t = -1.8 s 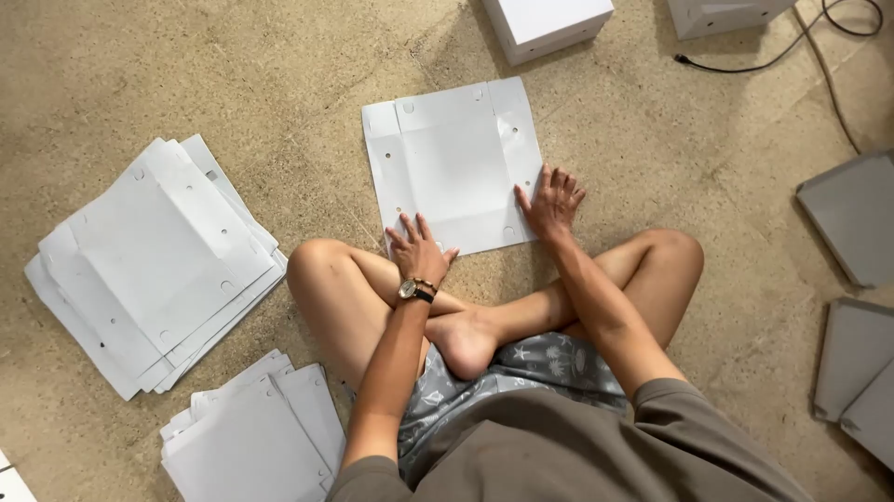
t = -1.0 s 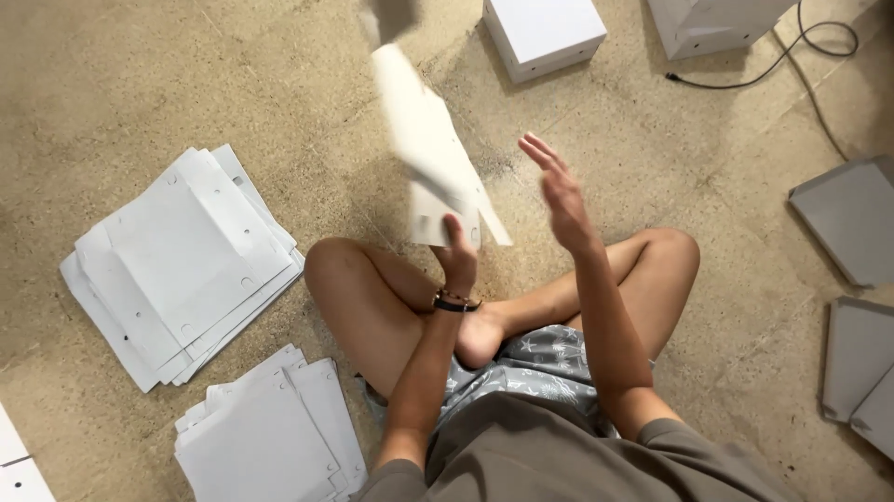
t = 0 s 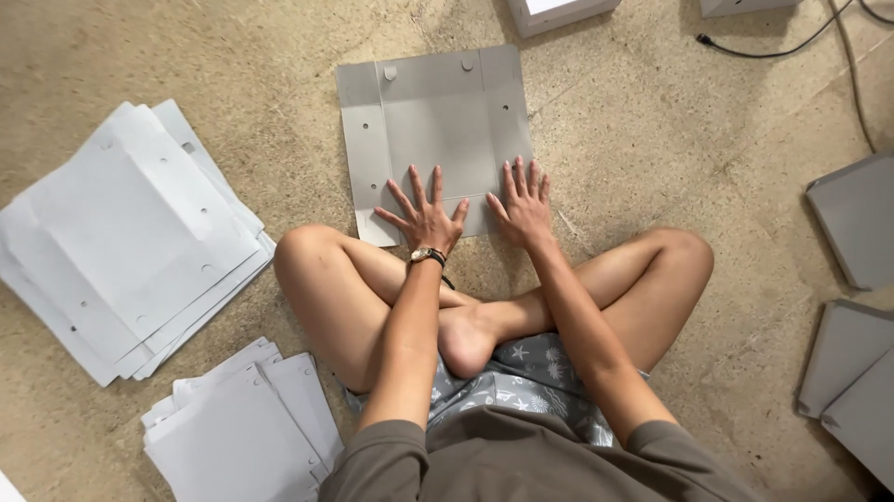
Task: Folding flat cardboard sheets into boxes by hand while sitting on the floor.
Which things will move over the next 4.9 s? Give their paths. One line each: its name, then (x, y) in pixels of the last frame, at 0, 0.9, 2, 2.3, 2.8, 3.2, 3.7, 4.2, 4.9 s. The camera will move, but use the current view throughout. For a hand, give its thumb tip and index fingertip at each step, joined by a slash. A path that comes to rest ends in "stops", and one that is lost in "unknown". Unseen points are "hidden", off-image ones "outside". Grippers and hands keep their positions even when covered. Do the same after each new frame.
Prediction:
left hand: (461, 202)/(438, 170) (465, 194)/(433, 161) (412, 150)/(383, 123) (422, 178)/(391, 149) (416, 167)/(383, 139) (414, 171)/(381, 141) (462, 119)/(438, 80) (477, 134)/(450, 94) (474, 190)/(451, 152)
right hand: (485, 197)/(505, 164) (474, 168)/(496, 133) (482, 188)/(502, 152) (480, 188)/(496, 152) (398, 89)/(407, 49) (469, 165)/(473, 125) (477, 175)/(482, 136) (483, 170)/(483, 137) (434, 121)/(432, 87)

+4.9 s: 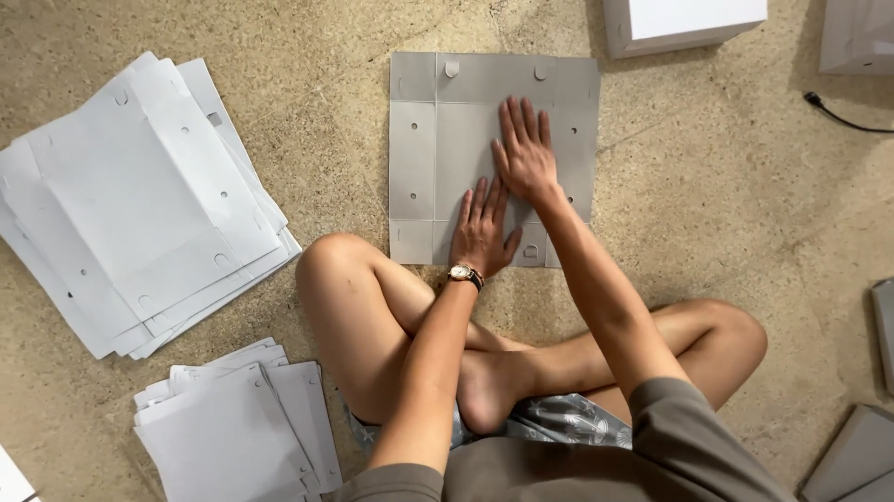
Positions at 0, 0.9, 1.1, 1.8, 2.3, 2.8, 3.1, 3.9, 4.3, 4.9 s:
left hand: (522, 231)/(506, 185) (519, 227)/(502, 182) (519, 228)/(501, 182) (504, 156)/(436, 113) (485, 166)/(415, 104) (485, 246)/(423, 178) (485, 247)/(423, 179) (488, 231)/(422, 176) (479, 101)/(408, 75) (485, 95)/(408, 67)
right hand: (492, 143)/(499, 105) (540, 92)/(566, 62) (539, 104)/(566, 73) (528, 211)/(556, 180) (531, 209)/(562, 176) (520, 218)/(555, 186) (498, 165)/(574, 137) (507, 165)/(579, 136) (505, 164)/(575, 135) (520, 76)/(601, 68)

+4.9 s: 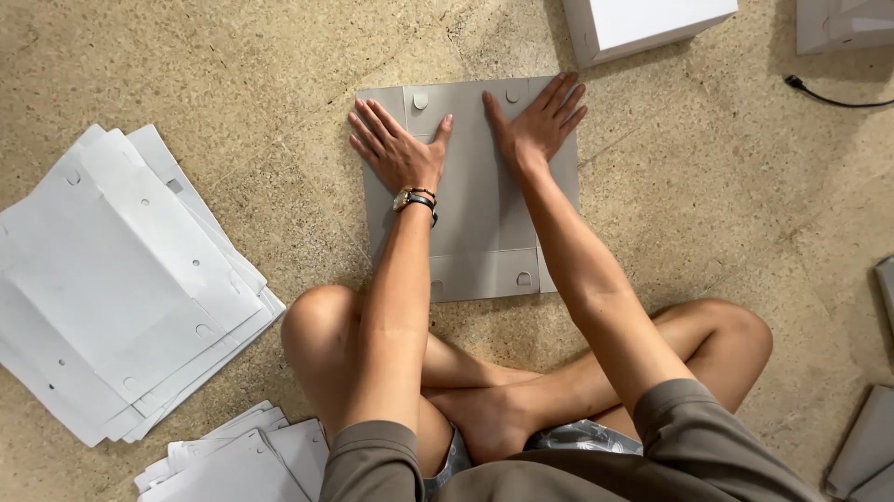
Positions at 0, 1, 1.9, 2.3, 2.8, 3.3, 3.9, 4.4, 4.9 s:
white and gray cardboard box blank: (469, 188) (472, 198) (486, 218) (479, 218) (484, 206) (477, 209) (486, 219) (509, 237) (495, 223)
left hand: (450, 118)/(365, 101) (461, 227)/(388, 206) (465, 264)/(417, 238) (459, 268)/(426, 237) (463, 255)/(428, 227) (462, 260)/(426, 230) (444, 274)/(389, 249) (445, 282)/(411, 252) (522, 295)/(479, 254)
right hand: (484, 95)/(567, 75) (494, 235)/(564, 206) (516, 275)/(550, 237) (475, 255)/(492, 214) (442, 155)/(467, 106) (512, 246)/(536, 203) (565, 283)/(592, 252) (577, 279)/(587, 261) (513, 297)/(526, 255)

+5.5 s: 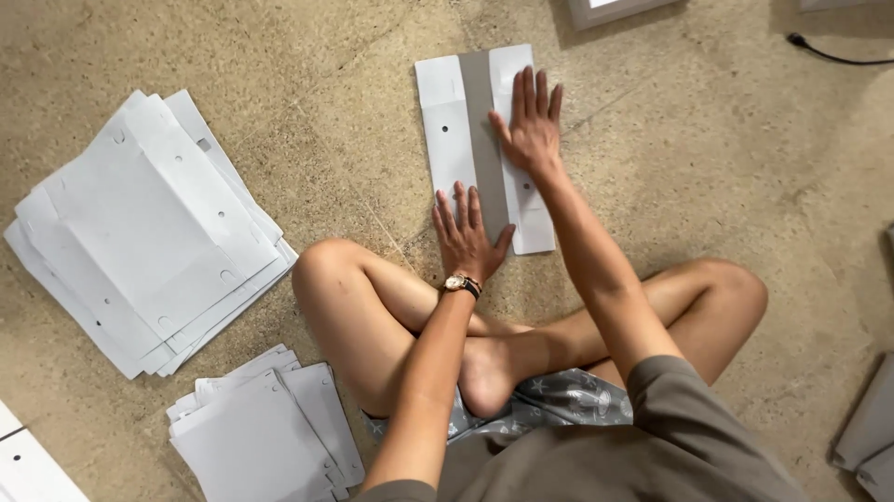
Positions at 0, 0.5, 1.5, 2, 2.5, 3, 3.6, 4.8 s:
right hand: (489, 112)/(522, 72) (488, 112)/(519, 69) (483, 86)/(513, 47) (496, 178)/(519, 138) (495, 161)/(522, 122) (485, 91)/(516, 52) (492, 211)/(520, 172) (498, 223)/(524, 186)

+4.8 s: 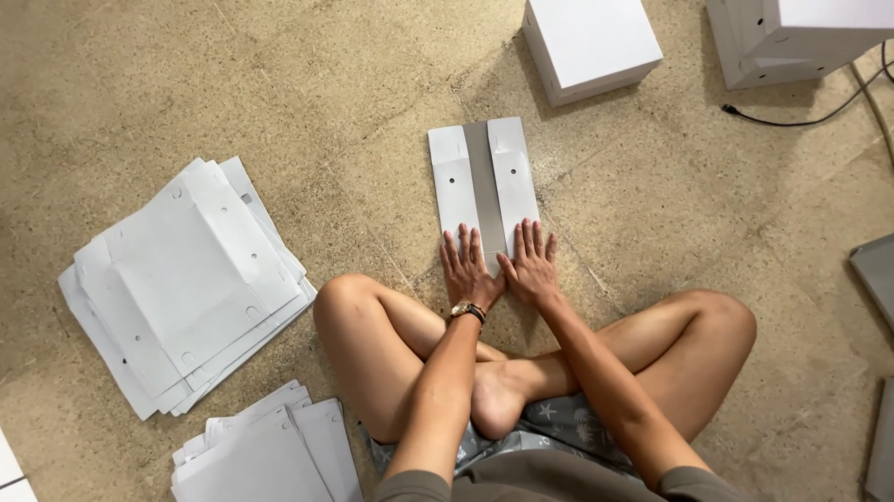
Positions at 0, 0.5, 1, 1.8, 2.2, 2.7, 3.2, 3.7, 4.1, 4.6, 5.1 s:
right hand: (495, 257)/(516, 225) (472, 141)/(497, 116) (490, 240)/(509, 208) (471, 141)/(494, 114) (489, 231)/(507, 200) (488, 203)/(506, 174) (478, 141)/(499, 113) (501, 258)/(517, 228) (487, 176)/(505, 148) (484, 184)/(506, 153) (495, 247)/(514, 214)

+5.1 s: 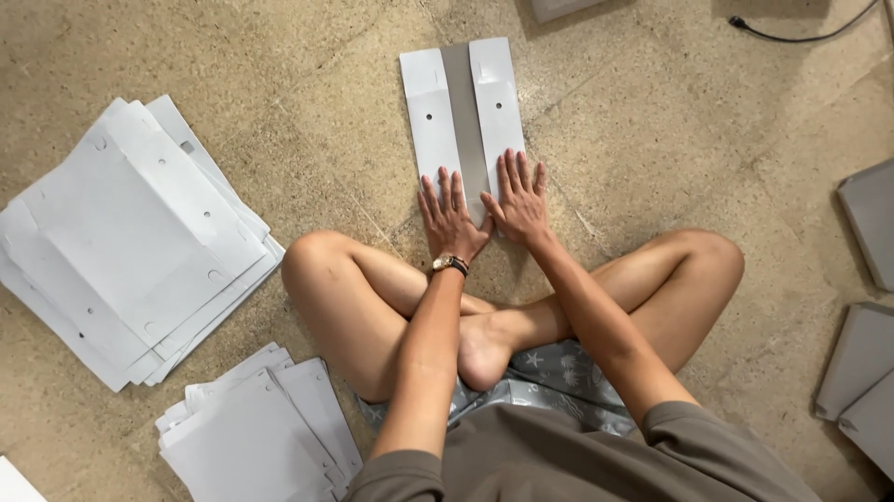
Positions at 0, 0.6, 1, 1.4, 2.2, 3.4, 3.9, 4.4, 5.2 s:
left hand: (491, 216)/(457, 174) (496, 202)/(453, 165) (495, 207)/(456, 169) (491, 205)/(452, 168) (492, 203)/(452, 169) (471, 103)/(442, 77) (492, 159)/(460, 132) (481, 133)/(444, 112) (485, 190)/(443, 169)
right hand: (478, 195)/(498, 156) (462, 73)/(485, 39) (477, 181)/(496, 143) (470, 167)/(487, 128) (482, 183)/(492, 148) (500, 187)/(512, 150) (496, 186)/(511, 148) (496, 189)/(508, 150) (487, 197)/(500, 157)

